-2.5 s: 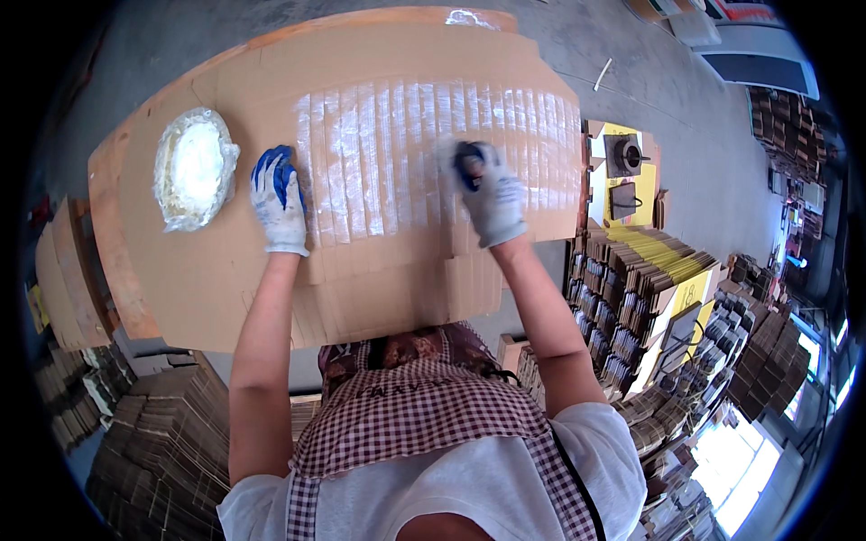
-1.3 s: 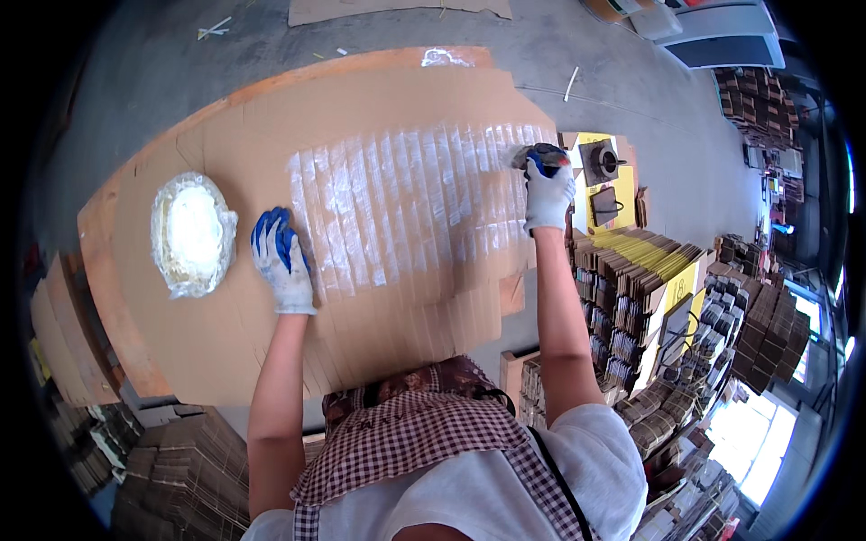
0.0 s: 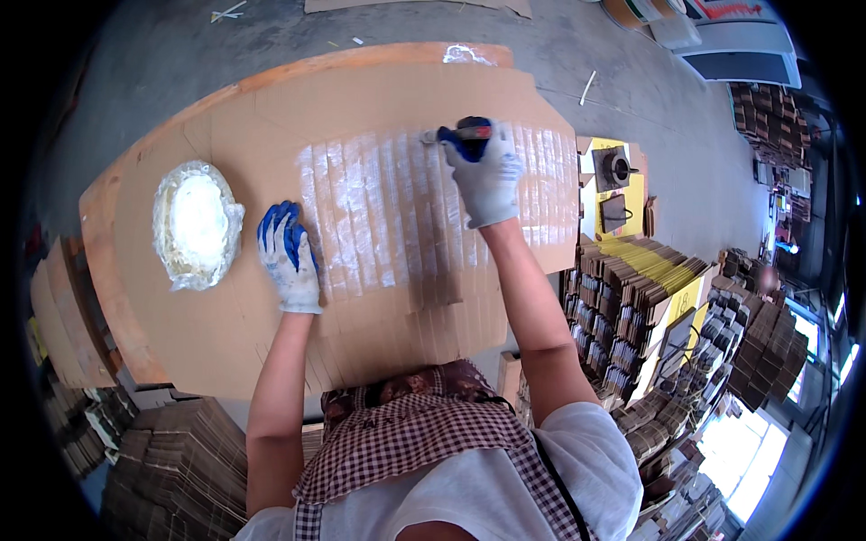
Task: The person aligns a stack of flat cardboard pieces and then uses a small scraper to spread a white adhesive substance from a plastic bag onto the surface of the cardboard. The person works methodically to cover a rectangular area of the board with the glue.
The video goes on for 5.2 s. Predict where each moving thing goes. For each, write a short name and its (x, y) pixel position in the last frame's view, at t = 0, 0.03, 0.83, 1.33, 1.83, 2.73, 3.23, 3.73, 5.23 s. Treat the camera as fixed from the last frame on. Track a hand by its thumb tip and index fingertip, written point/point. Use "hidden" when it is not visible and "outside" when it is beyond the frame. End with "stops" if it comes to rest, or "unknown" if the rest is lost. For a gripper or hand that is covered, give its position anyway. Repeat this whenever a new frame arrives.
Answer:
glue brush with red-tipped handle: (457, 134) (453, 135) (469, 120) (477, 123) (494, 140) (477, 199) (503, 219) (482, 184) (579, 137)
right hand: (450, 140)/(476, 124) (437, 143)/(464, 124) (445, 122)/(476, 109) (456, 124)/(489, 109) (478, 147)/(506, 134) (477, 231)/(473, 206) (498, 245)/(495, 218) (485, 211)/(479, 185) (569, 131)/(586, 135)

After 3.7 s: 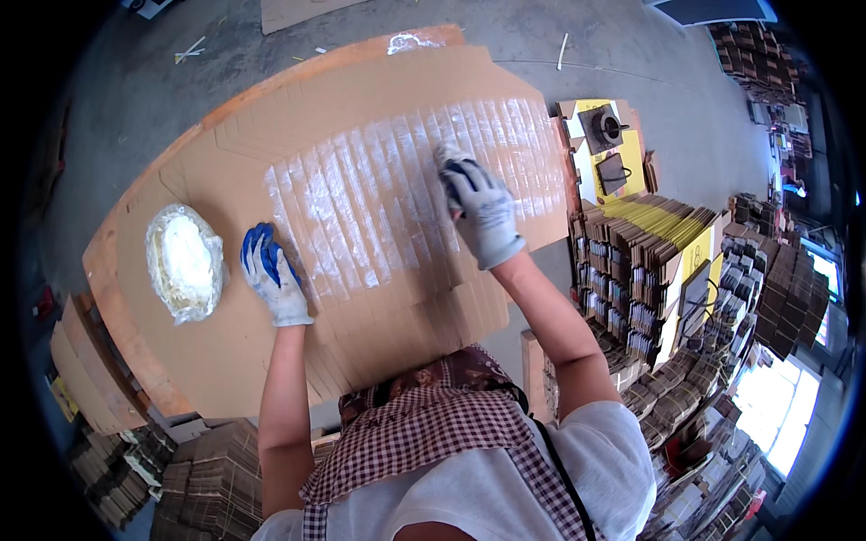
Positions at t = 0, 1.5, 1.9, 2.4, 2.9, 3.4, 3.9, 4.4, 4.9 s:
glue brush with red-tipped handle: (449, 168) (549, 101) (576, 101) (552, 88) (572, 130) (522, 169) (489, 182) (533, 188) (546, 191)
right hand: (459, 195)/(445, 170) (536, 97)/(556, 98) (562, 96)/(581, 99) (541, 84)/(568, 81) (556, 131)/(579, 123) (518, 187)/(517, 164) (495, 209)/(491, 189) (535, 211)/(533, 189) (540, 215)/(540, 191)

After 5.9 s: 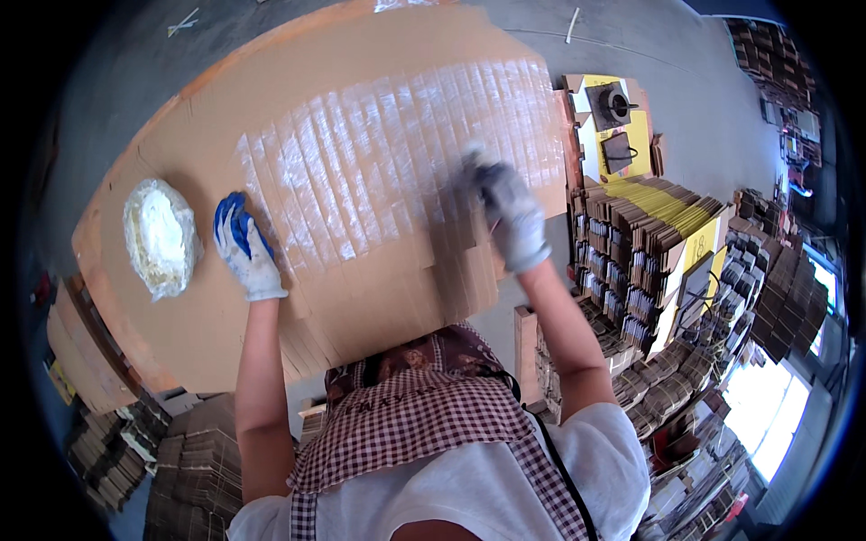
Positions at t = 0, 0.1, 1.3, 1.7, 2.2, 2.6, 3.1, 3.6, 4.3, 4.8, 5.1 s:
glue brush with red-tipped handle: (480, 173) (500, 164) (430, 229) (419, 245) (577, 220) (501, 230) (492, 217) (545, 200) (610, 171) (583, 186) (605, 189)
left hand: (246, 220)/(241, 199) (244, 220)/(240, 201) (249, 217)/(243, 199) (250, 215)/(245, 198) (240, 219)/(233, 200) (466, 300)/(469, 276) (463, 284)/(468, 258) (467, 284)/(475, 255) (479, 288)/(485, 258) (565, 220)/(583, 203) (549, 227)/(548, 222)
right hand: (487, 204)/(479, 180) (491, 204)/(485, 175) (444, 275)/(425, 256) (436, 288)/(415, 271) (574, 233)/(583, 215) (490, 236)/(508, 219) (490, 235)/(506, 211) (534, 207)/(554, 190) (599, 170)/(612, 164) (574, 186)/(584, 178) (595, 192)/(611, 182)

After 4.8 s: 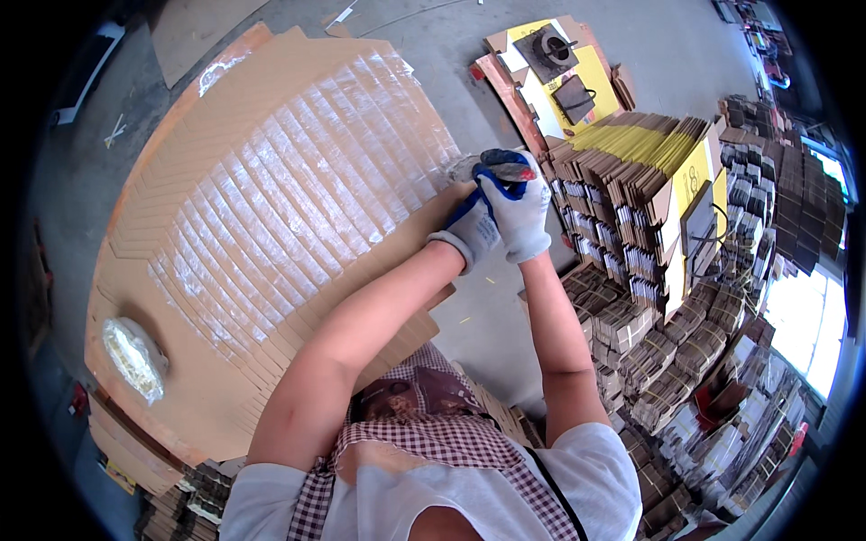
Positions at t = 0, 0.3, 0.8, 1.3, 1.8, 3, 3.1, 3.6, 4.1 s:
glue brush with red-tipped handle: (491, 170) (522, 164) (444, 132) (456, 54) (388, 40) (477, 142) (457, 184) (424, 229) (407, 254)
left hand: (504, 210)/(518, 182) (490, 222)/(490, 215) (505, 209)/(507, 200) (500, 226)/(497, 227) (512, 219)/(517, 212) (508, 219)/(507, 213) (511, 219)/(512, 213) (502, 269)/(515, 253) (406, 314)/(412, 301)
right hand: (480, 176)/(491, 160) (510, 173)/(526, 153) (447, 147)/(456, 118) (445, 67)/(458, 47) (370, 46)/(394, 35) (467, 150)/(479, 126) (456, 189)/(458, 162) (418, 239)/(424, 210) (400, 264)/(406, 236)

